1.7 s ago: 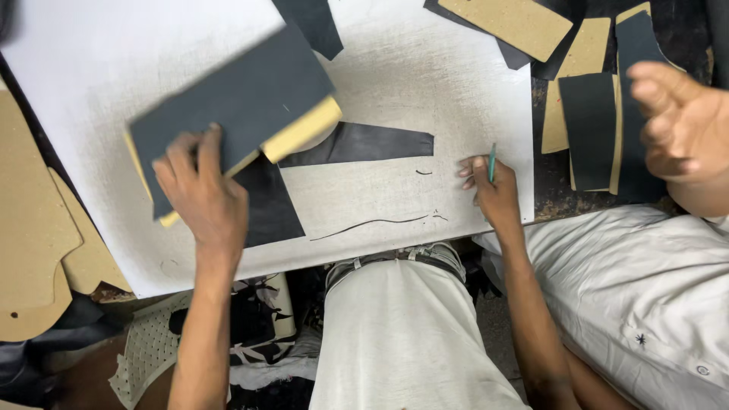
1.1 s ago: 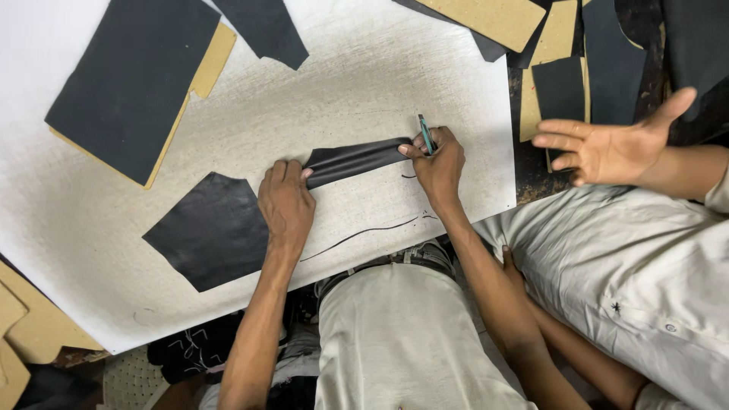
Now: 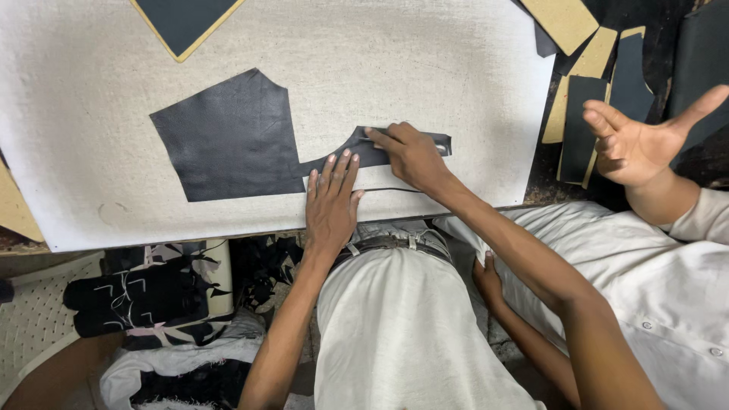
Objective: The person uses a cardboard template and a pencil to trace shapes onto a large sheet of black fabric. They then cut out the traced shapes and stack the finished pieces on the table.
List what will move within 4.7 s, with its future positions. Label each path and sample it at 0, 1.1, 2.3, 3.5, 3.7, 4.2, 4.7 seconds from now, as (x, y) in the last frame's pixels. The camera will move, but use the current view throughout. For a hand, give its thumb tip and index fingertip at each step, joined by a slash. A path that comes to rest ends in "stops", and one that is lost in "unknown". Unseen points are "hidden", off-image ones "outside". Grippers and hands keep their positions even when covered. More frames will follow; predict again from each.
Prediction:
green craft knife: (408, 141) (503, 166) (426, 200) (507, 136) (588, 74) (505, 131) (379, 147)
long tapered black fabric strip: (370, 151) (386, 159) (393, 166) (468, 129) (506, 31) outside outside
small triangular black fabric offcut: hidden (373, 141) (373, 141) (373, 141) (373, 141) (393, 175) hidden
long thread-like black trimming: (393, 189) (393, 189) (377, 205) (459, 164) (459, 164) (406, 196) hidden
left hand: (366, 191)/(356, 158) (362, 200)/(361, 175) (343, 244)/(337, 240) (474, 138)/(471, 113) (442, 13)/outside (388, 193)/(389, 187) (250, 197)/(242, 184)
right hand: (388, 148)/(367, 130) (479, 169)/(468, 147) (422, 201)/(426, 184) (482, 119)/(485, 120) (578, 41)/(572, 47) (491, 128)/(491, 131) (358, 155)/(363, 155)

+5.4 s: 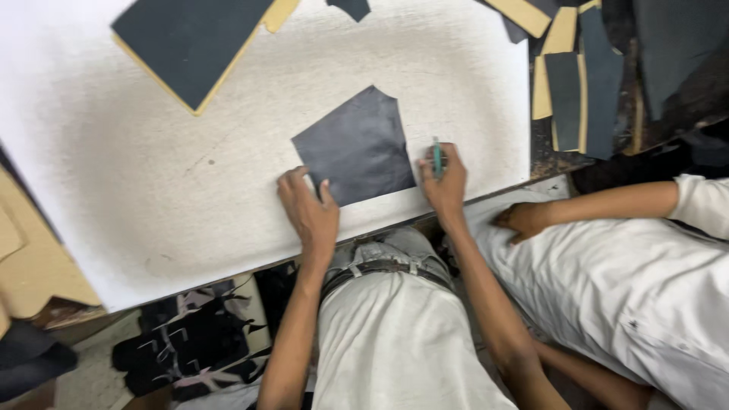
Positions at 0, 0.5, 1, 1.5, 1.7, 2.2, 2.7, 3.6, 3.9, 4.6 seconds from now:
green craft knife: (437, 159) (468, 170) (542, 137) (530, 95) (563, 21) outside outside outside (531, 87) (426, 155)
small rectangular cardboard template: outside outside outside outside outside outside outside outside (519, 3) (356, 165)
cardboard template with a punched hole, stacked with black fabric pieces: (519, 14) (519, 14) (519, 14) (519, 14) (519, 14) (487, 3) (473, 13) stops
left hand: (324, 184)/(306, 171) (386, 165)/(371, 127) (338, 154)/(305, 128) (339, 194)/(310, 177) (337, 196)/(308, 178) (332, 198)/(305, 182) (329, 194)/(302, 176) (336, 184)/(321, 163) (335, 194)/(328, 176) (329, 213)/(322, 200)
right hand: (421, 158)/(430, 153) (461, 158)/(448, 166) (527, 129)/(530, 130) (515, 88)/(516, 85) (547, 12)/(549, 12) outside outside outside (526, 60)/(522, 44) (408, 153)/(406, 148)

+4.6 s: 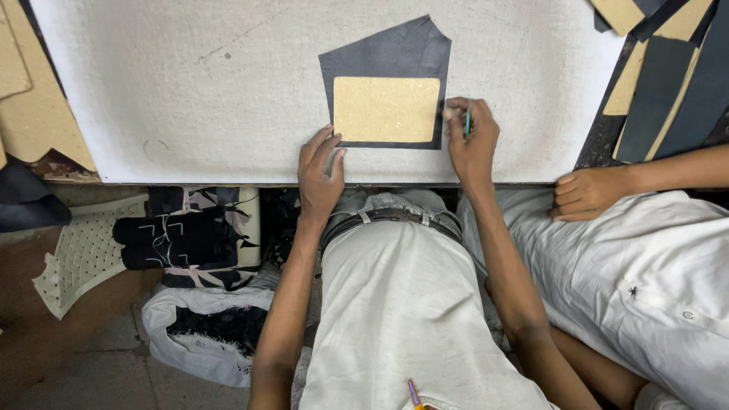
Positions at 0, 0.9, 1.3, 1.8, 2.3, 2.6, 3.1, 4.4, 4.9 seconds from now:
green craft knife: (467, 121) (458, 164) (410, 116) (400, 98) (462, 107) (436, 109) (418, 201) (369, 185) (426, 150)
five-sided black fabric piece: (387, 75) (387, 75) (387, 75) (387, 75) (387, 75) (387, 75) (387, 75) (385, 72) (387, 59)
small rectangular cardboard template: (386, 109) (386, 122) (387, 118) (390, 123) (382, 123) (378, 123) (379, 121) (388, 131) (383, 119)
left hand: (343, 153)/(340, 137) (335, 158)/(338, 151) (392, 180)/(373, 128) (405, 180)/(397, 131) (396, 160)/(409, 113) (391, 161)/(408, 115) (363, 141)/(400, 115) (371, 110)/(421, 94) (377, 152)/(384, 93)
right hand: (448, 112)/(447, 106) (424, 154)/(436, 141) (420, 131)/(413, 105) (364, 110)/(353, 89) (470, 122)/(464, 106) (437, 114)/(440, 97) (419, 200)/(424, 189) (370, 196)/(372, 183) (414, 159)/(420, 163)

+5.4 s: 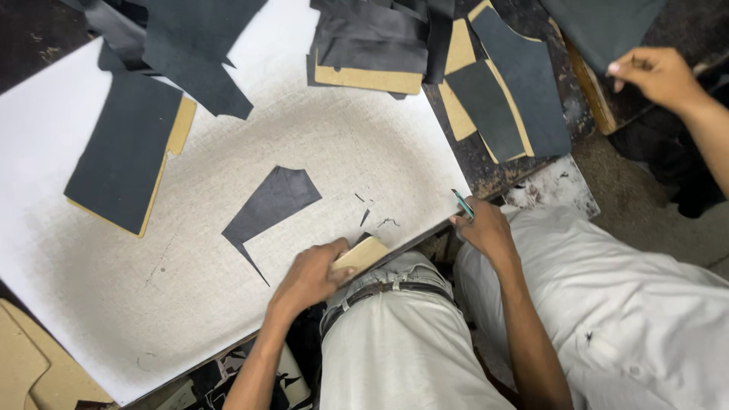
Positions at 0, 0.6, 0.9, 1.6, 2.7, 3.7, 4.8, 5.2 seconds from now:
green craft knife: (464, 205) (423, 172) (331, 173) (330, 173) (312, 191) (367, 171) (249, 241) (282, 206)
left hand: (351, 274)/(348, 260) (221, 122)/(215, 120) (243, 227)/(228, 230) (225, 238)/(226, 246) (299, 243)/(277, 221) (344, 230)/(315, 198) (242, 230)/(232, 242) (249, 244)/(241, 243)
right hand: (453, 219)/(463, 213) (408, 182)/(413, 181) (319, 199)/(336, 189) (318, 190)/(329, 183) (302, 211)/(275, 200) (354, 182)/(331, 173) (258, 259)/(255, 243) (318, 199)/(327, 197)

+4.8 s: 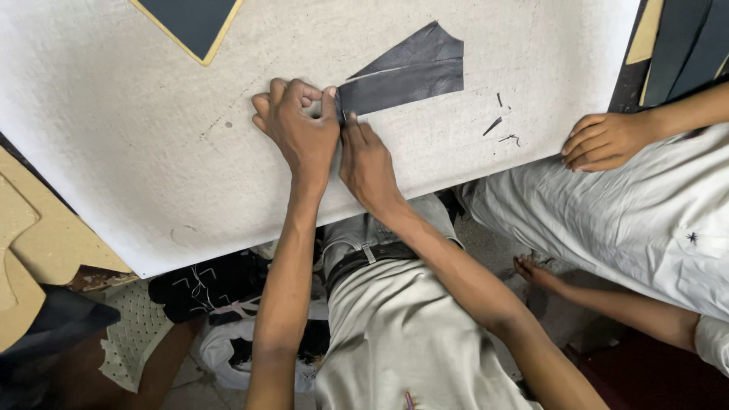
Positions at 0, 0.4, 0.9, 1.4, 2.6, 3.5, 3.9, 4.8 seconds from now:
green craft knife: (341, 110) (408, 76) (512, 24) (643, 5) (567, 27) (541, 72) (492, 104) (531, 112)
five-sided black fabric piece: (408, 72) (408, 72) (408, 72) (431, 35) outside outside outside hidden
irregular black fabric piece with a hole: outside outside outside outside hidden (381, 90) (372, 88) (437, 113)
short black fabric strip: (404, 85) (397, 82) (443, 28) outside outside outside outside hidden
thin pointed black fabric offcut: hidden (341, 139) (325, 116) hidden hidden hidden hidden hidden
left hand: (335, 93)/(323, 105) (334, 114)/(328, 110) (327, 114)/(322, 112) (400, 69)/(407, 61) unknown
right hand: (347, 138)/(347, 116) (449, 81)/(453, 82) (482, 15)/(492, 13) outside (559, 15)/(538, 17) (530, 64)/(509, 70) (465, 108)/(472, 102) (505, 122)/(512, 119)

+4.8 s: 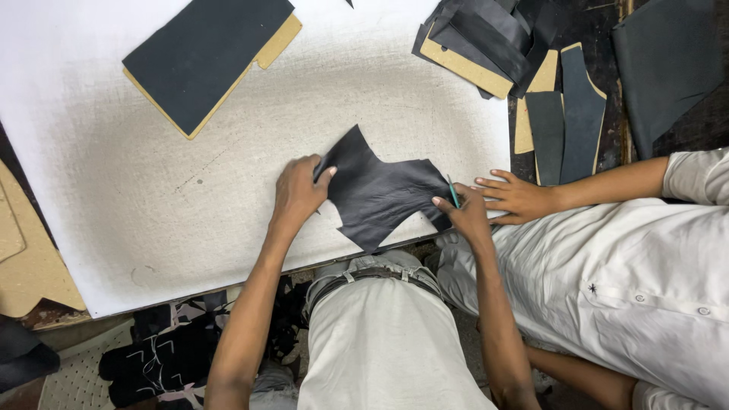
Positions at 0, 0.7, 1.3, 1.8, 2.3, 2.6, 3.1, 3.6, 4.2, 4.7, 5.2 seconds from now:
green craft knife: (453, 194) (414, 158) (428, 142) (426, 137) (400, 122) (401, 122) (437, 197) (436, 204) (443, 206) (456, 31) hidden
irregular black fabric piece with a hole: (376, 191) (340, 195) (351, 185) (355, 184) (346, 188) (344, 188) (360, 183) stops
left hand: (333, 172)/(320, 177) (329, 201)/(295, 179) (424, 207)/(403, 173) (309, 191)/(289, 164) (389, 214)/(387, 180) (399, 225)/(401, 190) (311, 209)/(304, 178) (308, 226)/(308, 199) (312, 224)/(309, 205) (310, 223)/(305, 202) (307, 224)/(301, 205)
right hand: (434, 201)/(441, 199) (406, 155)/(413, 159) (424, 137)/(427, 139) (406, 153)/(431, 150) (382, 155)/(400, 127) (377, 137)/(396, 131) (408, 197)/(420, 198) (408, 202)/(419, 203) (433, 197)/(421, 208) (435, 27)/(449, 28) (493, 223)/(468, 207)

